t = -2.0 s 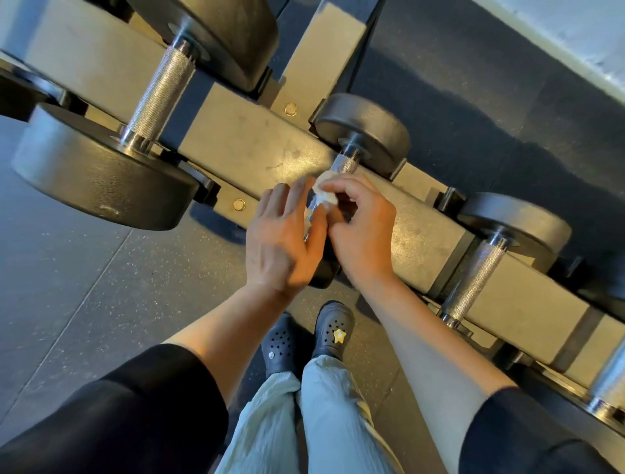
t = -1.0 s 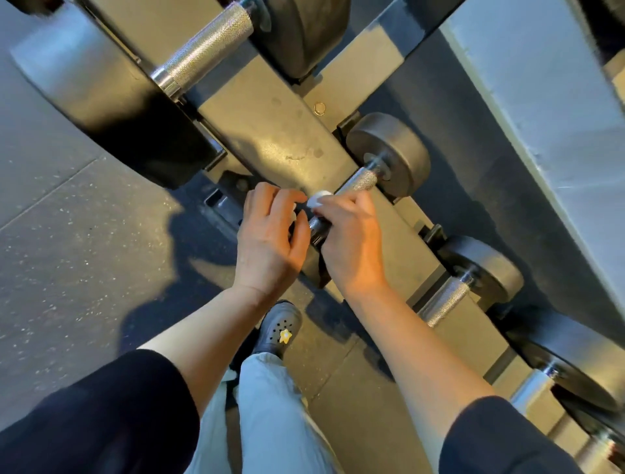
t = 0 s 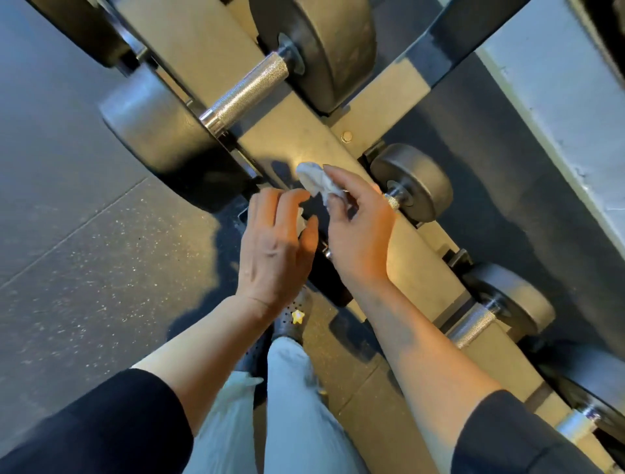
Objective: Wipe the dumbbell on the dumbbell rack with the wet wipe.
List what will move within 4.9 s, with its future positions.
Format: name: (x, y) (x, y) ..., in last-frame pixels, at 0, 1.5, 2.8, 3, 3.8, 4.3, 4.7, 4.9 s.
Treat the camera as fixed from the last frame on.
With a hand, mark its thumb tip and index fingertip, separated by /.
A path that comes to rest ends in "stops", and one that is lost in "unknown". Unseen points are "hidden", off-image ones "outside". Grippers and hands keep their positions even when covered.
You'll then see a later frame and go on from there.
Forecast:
white wet wipe: (318, 182) (249, 112) (227, 118) (224, 83) (228, 91) (274, 63) (219, 81) (189, 40)
crumpled white wipe wad: (301, 222) hidden (187, 69) (187, 72) (171, 63) (168, 65) (163, 64) (157, 54)
left hand: (306, 214)/(300, 196) (204, 81)/(201, 96) (185, 61)/(193, 54) (188, 64)/(193, 54) (163, 51)/(189, 59) (162, 54)/(185, 60) (163, 51)/(181, 58) (156, 41)/(172, 41)
right hand: (333, 197)/(324, 166) (257, 121)/(250, 111) (221, 118)/(219, 104) (227, 89)/(223, 74) (248, 128)/(227, 102) (251, 112)/(236, 91) (240, 110)/(211, 84) (211, 62)/(190, 25)

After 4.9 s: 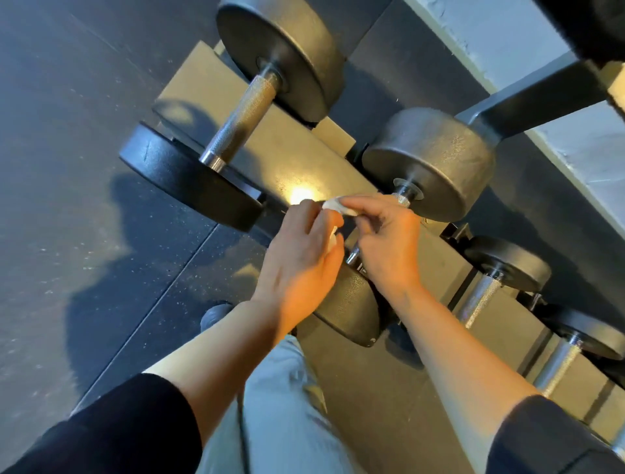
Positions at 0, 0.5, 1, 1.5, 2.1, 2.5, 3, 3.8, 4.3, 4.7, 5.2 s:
white wet wipe: (337, 206) (286, 118) (278, 106) (252, 138) (262, 92) (262, 101) (246, 118) (227, 135) (233, 91) (235, 91) (239, 89)
crumpled white wipe wad: (332, 237) (269, 198) (196, 153) (194, 152) (195, 152) (194, 151) (192, 151) (185, 121) (180, 106) stops
left hand: (340, 234)/(333, 217) (205, 124)/(207, 129) (199, 126)/(203, 134) (199, 127)/(203, 134) (196, 126)/(202, 135) (194, 126)/(200, 135) (193, 127)/(200, 136) (190, 111)/(202, 123) (181, 101)/(193, 103) (176, 98)/(192, 105) (175, 100)/(192, 101)
right hand: (359, 220)/(340, 197) (295, 125)/(283, 106) (271, 106)/(277, 88) (252, 150)/(245, 135) (261, 102)/(261, 94) (259, 111)/(257, 102) (251, 130)/(243, 108) (235, 147)/(205, 116) (239, 125)/(226, 108) (227, 152)/(204, 142) (238, 123)/(232, 100)

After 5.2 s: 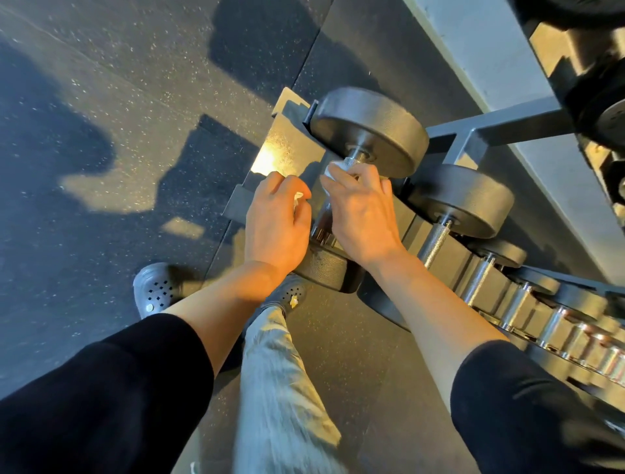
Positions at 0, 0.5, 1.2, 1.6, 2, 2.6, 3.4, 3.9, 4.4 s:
white wet wipe: (335, 170) (333, 211) outside hidden hidden outside outside outside outside
crumpled white wipe wad: (298, 197) (301, 197) hidden hidden hidden outside outside outside outside
right hand: (339, 201)/(327, 178) (346, 215)/(330, 205) unknown

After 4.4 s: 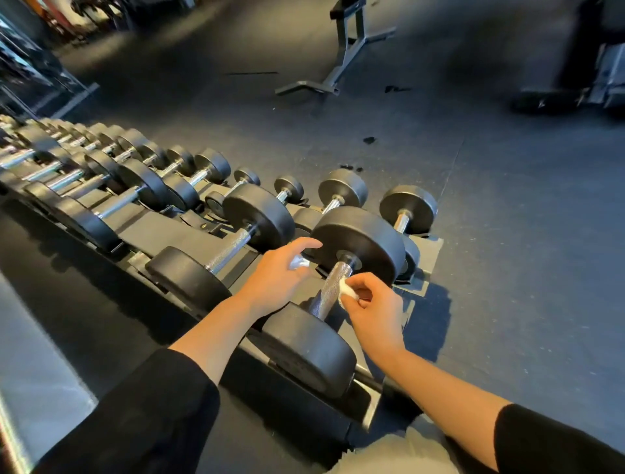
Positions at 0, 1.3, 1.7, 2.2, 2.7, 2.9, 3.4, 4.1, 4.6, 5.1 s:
white wet wipe: (348, 291) (324, 306) (327, 270) (323, 272) (300, 302) (310, 286) (318, 275) (302, 302) (299, 256) (253, 240)
crumpled white wipe wad: (299, 262) (297, 267) (292, 265) (288, 263) (297, 270) (295, 266) (299, 279) (289, 285) (277, 266) (193, 224)
left hand: (311, 268)/(323, 241) (309, 268)/(314, 242) (305, 262)/(307, 237) (303, 260)/(305, 238) (307, 271)/(311, 250) (305, 266)/(306, 242) (304, 274)/(306, 245) (290, 282)/(294, 251) (281, 262)/(278, 229) (201, 219)/(195, 191)
right hand: (345, 291)/(344, 279) (328, 321)/(313, 309) (331, 270)/(323, 266) (325, 279)/(315, 267) (308, 306)/(300, 299) (318, 282)/(309, 271) (316, 277)/(311, 269) (312, 300)/(302, 292) (305, 255)/(303, 243) (251, 234)/(250, 232)

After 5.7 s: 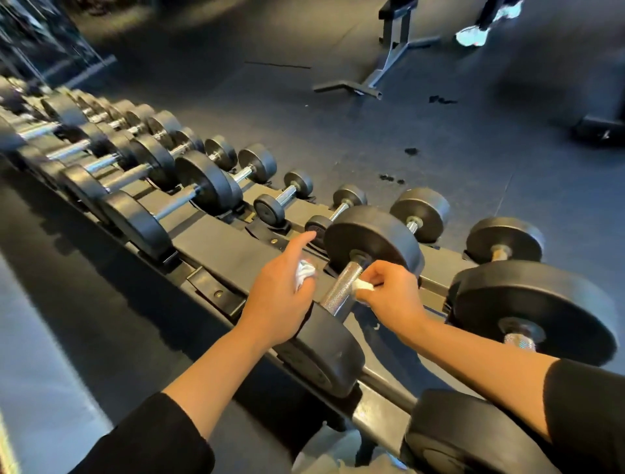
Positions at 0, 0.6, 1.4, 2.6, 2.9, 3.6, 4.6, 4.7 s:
white wet wipe: (362, 287) (373, 270) (361, 268) (330, 263) (327, 272) (331, 270) (224, 191) (202, 191)
crumpled white wipe wad: (305, 273) (299, 273) (299, 272) (307, 263) (305, 272) (312, 276) (201, 205) (170, 199)
left hand: (314, 271)/(317, 229) (310, 268)/(314, 233) (311, 269)/(318, 239) (312, 261)/(323, 224) (314, 278)/(317, 227) (313, 287)/(328, 239) (208, 205)/(199, 164) (178, 198)/(170, 160)
right hand: (356, 286)/(358, 280) (369, 266)/(365, 261) (354, 269)/(354, 260) (334, 263)/(324, 252) (328, 275)/(326, 271) (336, 275)/(331, 260) (226, 194)/(220, 187) (207, 193)/(198, 185)

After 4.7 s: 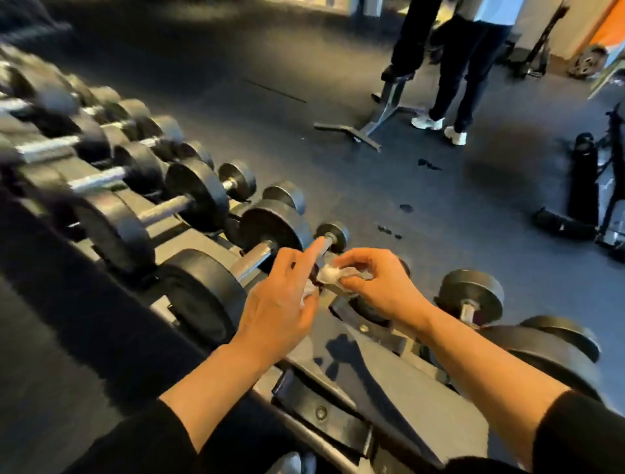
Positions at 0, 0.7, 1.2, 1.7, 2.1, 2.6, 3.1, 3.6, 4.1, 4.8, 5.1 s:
white wet wipe: (335, 276) (276, 270) (266, 261) (269, 250) (240, 273) (256, 243) (227, 255) (239, 239) (236, 252) (245, 248) (234, 235)
crumpled white wipe wad: (309, 290) (214, 242) (215, 241) (217, 246) (219, 251) (206, 225) (224, 241) (222, 258) (218, 256) (219, 260) (212, 247)
left hand: (317, 289)/(320, 238) (250, 260)/(240, 227) (253, 258)/(244, 235) (253, 258)/(243, 237) (250, 259)/(242, 237) (227, 226)/(233, 223) (235, 242)/(240, 215) (233, 257)/(236, 222) (231, 258)/(225, 217) (228, 259)/(232, 222) (218, 248)/(223, 214)
right hand: (342, 280)/(329, 267) (281, 269)/(277, 257) (262, 264)/(263, 254) (273, 259)/(269, 244) (251, 284)/(234, 266) (258, 255)/(251, 238) (228, 263)/(224, 255) (241, 240)/(237, 226) (236, 259)/(232, 254) (247, 258)/(242, 241) (238, 242)/(231, 227)

